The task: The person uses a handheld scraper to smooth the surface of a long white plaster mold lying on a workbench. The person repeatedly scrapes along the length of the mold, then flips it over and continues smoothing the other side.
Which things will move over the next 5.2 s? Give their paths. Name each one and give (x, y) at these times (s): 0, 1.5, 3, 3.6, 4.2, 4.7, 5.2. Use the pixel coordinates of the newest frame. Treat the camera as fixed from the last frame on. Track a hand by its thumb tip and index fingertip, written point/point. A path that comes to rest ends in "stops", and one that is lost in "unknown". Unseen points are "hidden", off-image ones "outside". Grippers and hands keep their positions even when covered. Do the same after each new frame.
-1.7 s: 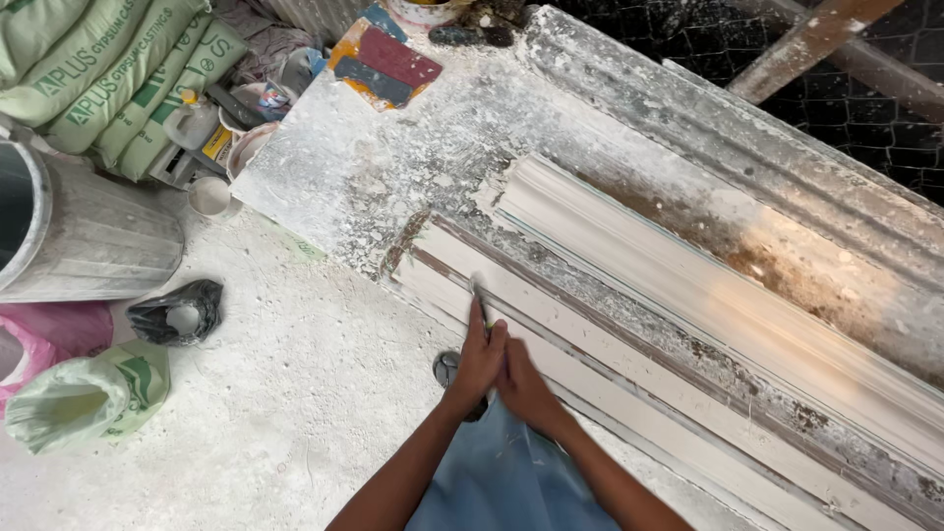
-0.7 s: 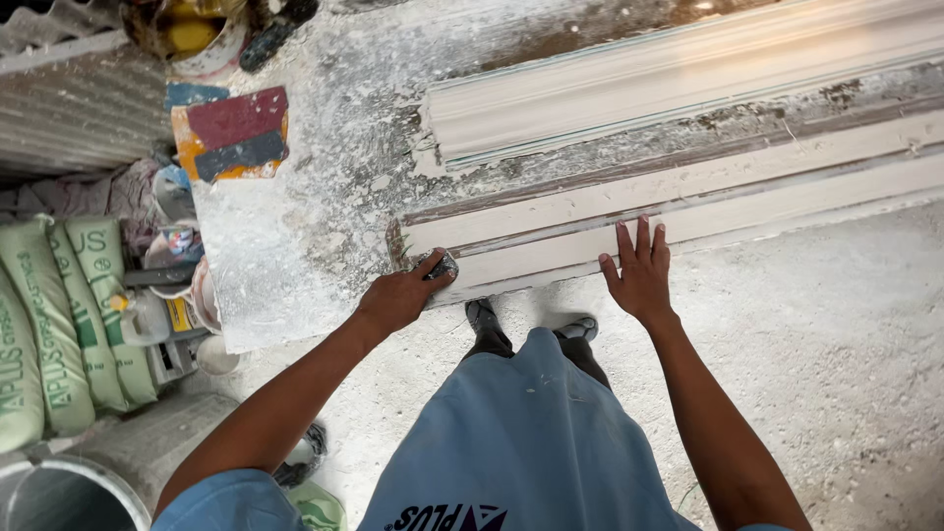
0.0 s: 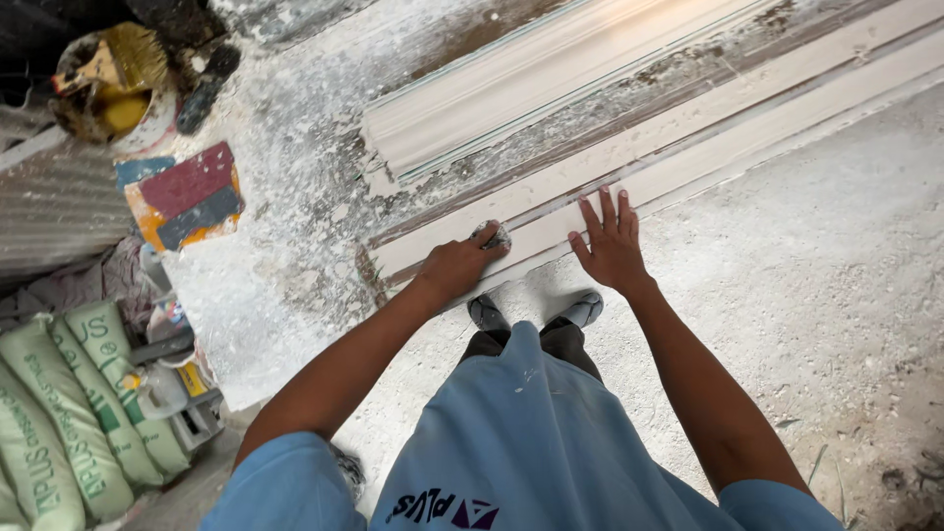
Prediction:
metal scraper with purple and yellow handle: (487, 243) (565, 204) (562, 198) (600, 168) (570, 177) (625, 158) (698, 91)
left hand: (470, 265)/(500, 252) (547, 226)/(575, 218) (536, 218)/(579, 209) (581, 188)/(617, 178) (546, 198)/(585, 189) (618, 175)/(645, 164) (693, 108)/(712, 99)
right hand: (572, 237)/(583, 199) (621, 224)/(646, 188) (690, 164)/(731, 121) (684, 163)/(721, 117) (686, 162)/(720, 108) (706, 163)/(730, 105) (763, 107)/(766, 59)

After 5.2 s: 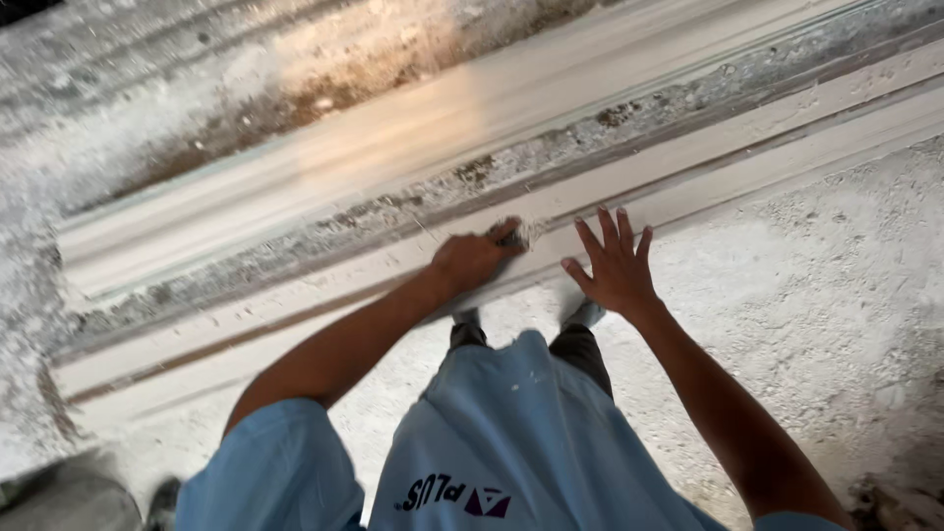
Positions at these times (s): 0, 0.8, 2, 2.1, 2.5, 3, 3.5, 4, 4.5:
metal scraper with purple and yellow handle: (503, 240) (433, 265) (504, 250) (551, 233) (529, 235) (593, 208) (613, 195) (673, 180) (614, 217)
left hand: (493, 255)/(518, 250) (417, 283)/(462, 264) (484, 269)/(529, 255) (533, 249)/(574, 240) (512, 255)/(554, 238) (573, 226)/(618, 213) (612, 206)/(644, 201) (667, 200)/(689, 195) (600, 237)/(633, 225)
right hand: (565, 267)/(580, 222) (667, 211)/(670, 173) (696, 203)/(700, 171) (687, 203)/(693, 168) (760, 173)/(762, 139) (779, 159)/(781, 124) (774, 166)/(783, 128) (766, 183)/(779, 142) (764, 184)/(780, 141)

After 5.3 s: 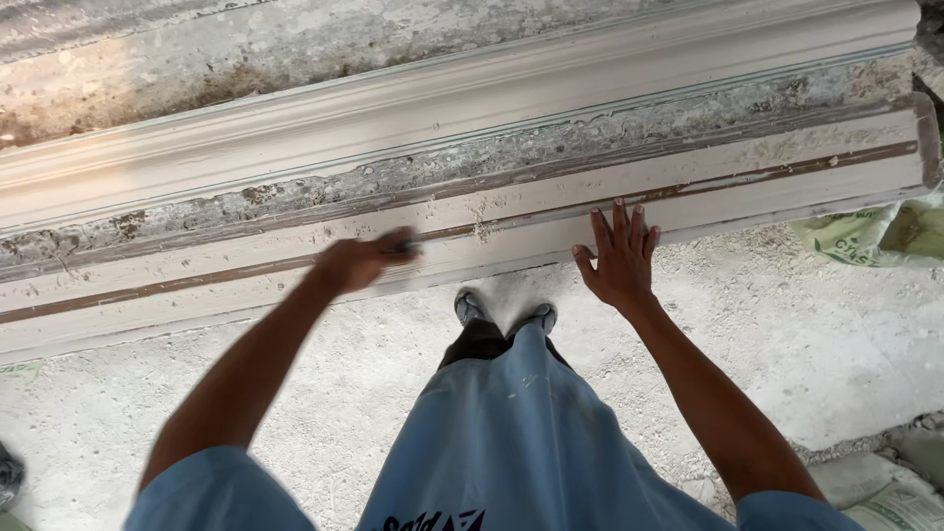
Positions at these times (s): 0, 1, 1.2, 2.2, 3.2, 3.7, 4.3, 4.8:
metal scraper with purple and yellow handle: (395, 249) (430, 247) (476, 233) (467, 241) (500, 254) (562, 243) (594, 232) (606, 232)
left hand: (382, 262)/(421, 251) (415, 258)/(452, 256) (472, 244)/(496, 245) (454, 251)/(491, 244) (485, 268)/(513, 265) (548, 258)/(576, 256) (575, 252)/(603, 247) (582, 253)/(613, 249)
right hand: (578, 248)/(597, 209) (583, 255)/(597, 218) (584, 256)/(600, 219) (618, 250)/(633, 213) (630, 264)/(645, 227) (629, 267)/(645, 229) (630, 277)/(648, 232) (680, 255)/(719, 214)

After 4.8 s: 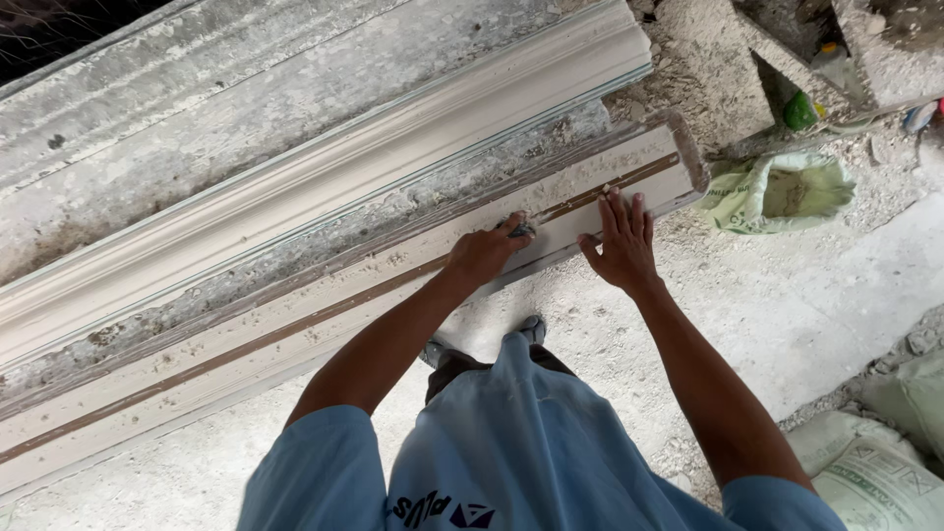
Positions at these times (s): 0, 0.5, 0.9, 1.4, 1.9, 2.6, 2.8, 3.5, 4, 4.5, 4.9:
metal scraper with purple and yellow handle: (515, 232) (533, 230) (497, 260) (623, 202) (595, 210) (602, 192) (554, 220) outside outside outside outside
left hand: (499, 255)/(525, 246) (517, 248)/(545, 241) (490, 281)/(513, 268) (609, 224)/(624, 217) (597, 223)/(625, 206) (587, 213)/(607, 199) (557, 243)/(569, 217) outside outside outside outside
right hand: (583, 239)/(605, 197) (587, 250)/(605, 209) (599, 253)/(610, 216) (658, 233)/(665, 210) (676, 224)/(675, 208) (677, 230)/(674, 219) (655, 216)/(647, 204) (371, 423)/(369, 416) outside outside outside

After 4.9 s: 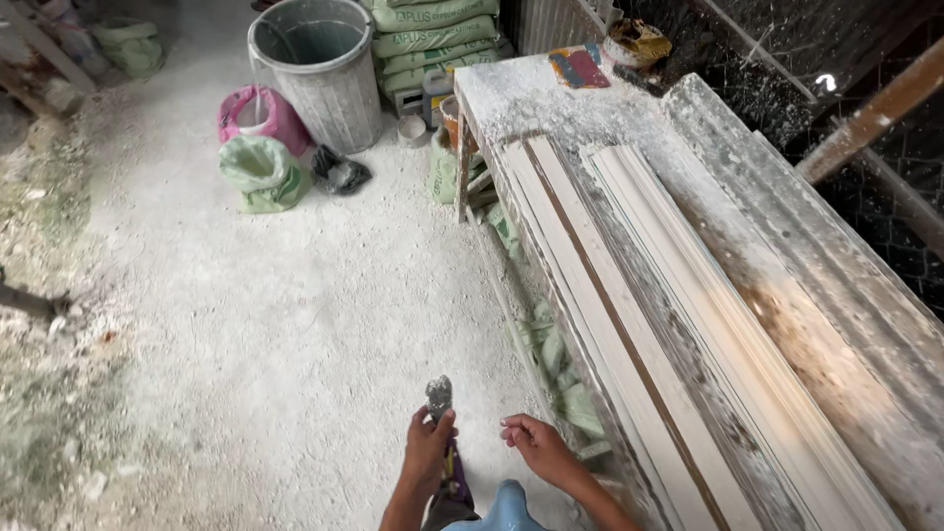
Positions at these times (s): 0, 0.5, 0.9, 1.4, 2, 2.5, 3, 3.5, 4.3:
metal scraper with purple and yellow handle: (444, 423) (469, 289) (500, 230) (538, 192) (548, 198) (548, 189) (543, 177) (534, 168) (532, 164)
left hand: (451, 418)/(432, 413) (460, 281)/(461, 284) (477, 217)/(481, 226) (531, 202)/(534, 179) (539, 204)/(543, 183) (542, 200)/(543, 176) (533, 188)/(538, 169) (530, 183)/(532, 164) (528, 177)/(531, 158)
right hand: (511, 434)/(504, 431) (471, 310)/(473, 301) (501, 244)/(503, 242) (536, 202)/(541, 197) (545, 198)/(551, 190) (545, 194)/(550, 188) (542, 182)/(546, 175) (533, 175)/(537, 168) (532, 169)/(537, 164)

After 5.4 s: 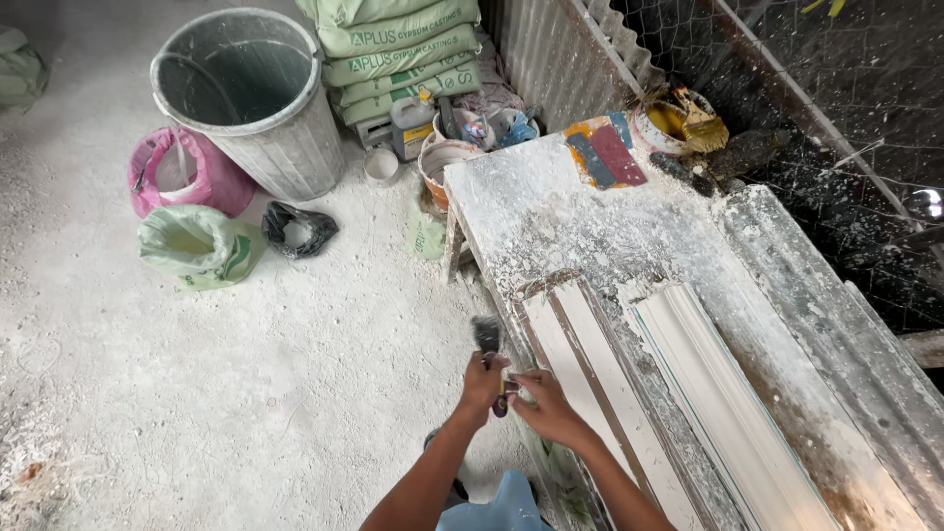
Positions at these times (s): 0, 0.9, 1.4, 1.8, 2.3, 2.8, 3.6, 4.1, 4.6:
metal scraper with purple and yellow handle: (491, 364) (480, 355) (480, 359) (484, 340) (519, 340) (513, 342) (508, 346) (504, 342) (491, 317)
left hand: (499, 359)/(499, 360) (489, 352)/(486, 350) (490, 360)/(482, 353) (488, 364)/(481, 332) (527, 371)/(528, 331) (516, 376)/(521, 334) (520, 369)/(517, 330) (510, 364)/(514, 325) (496, 341)/(485, 309)
right hand: (515, 399)/(518, 377) (551, 330)/(549, 311) (528, 314)/(533, 308) (547, 313)/(547, 309) (547, 289)/(534, 272) (526, 306)/(521, 296) (532, 306)/(532, 307) (542, 305)/(538, 289) (556, 331)/(552, 322)

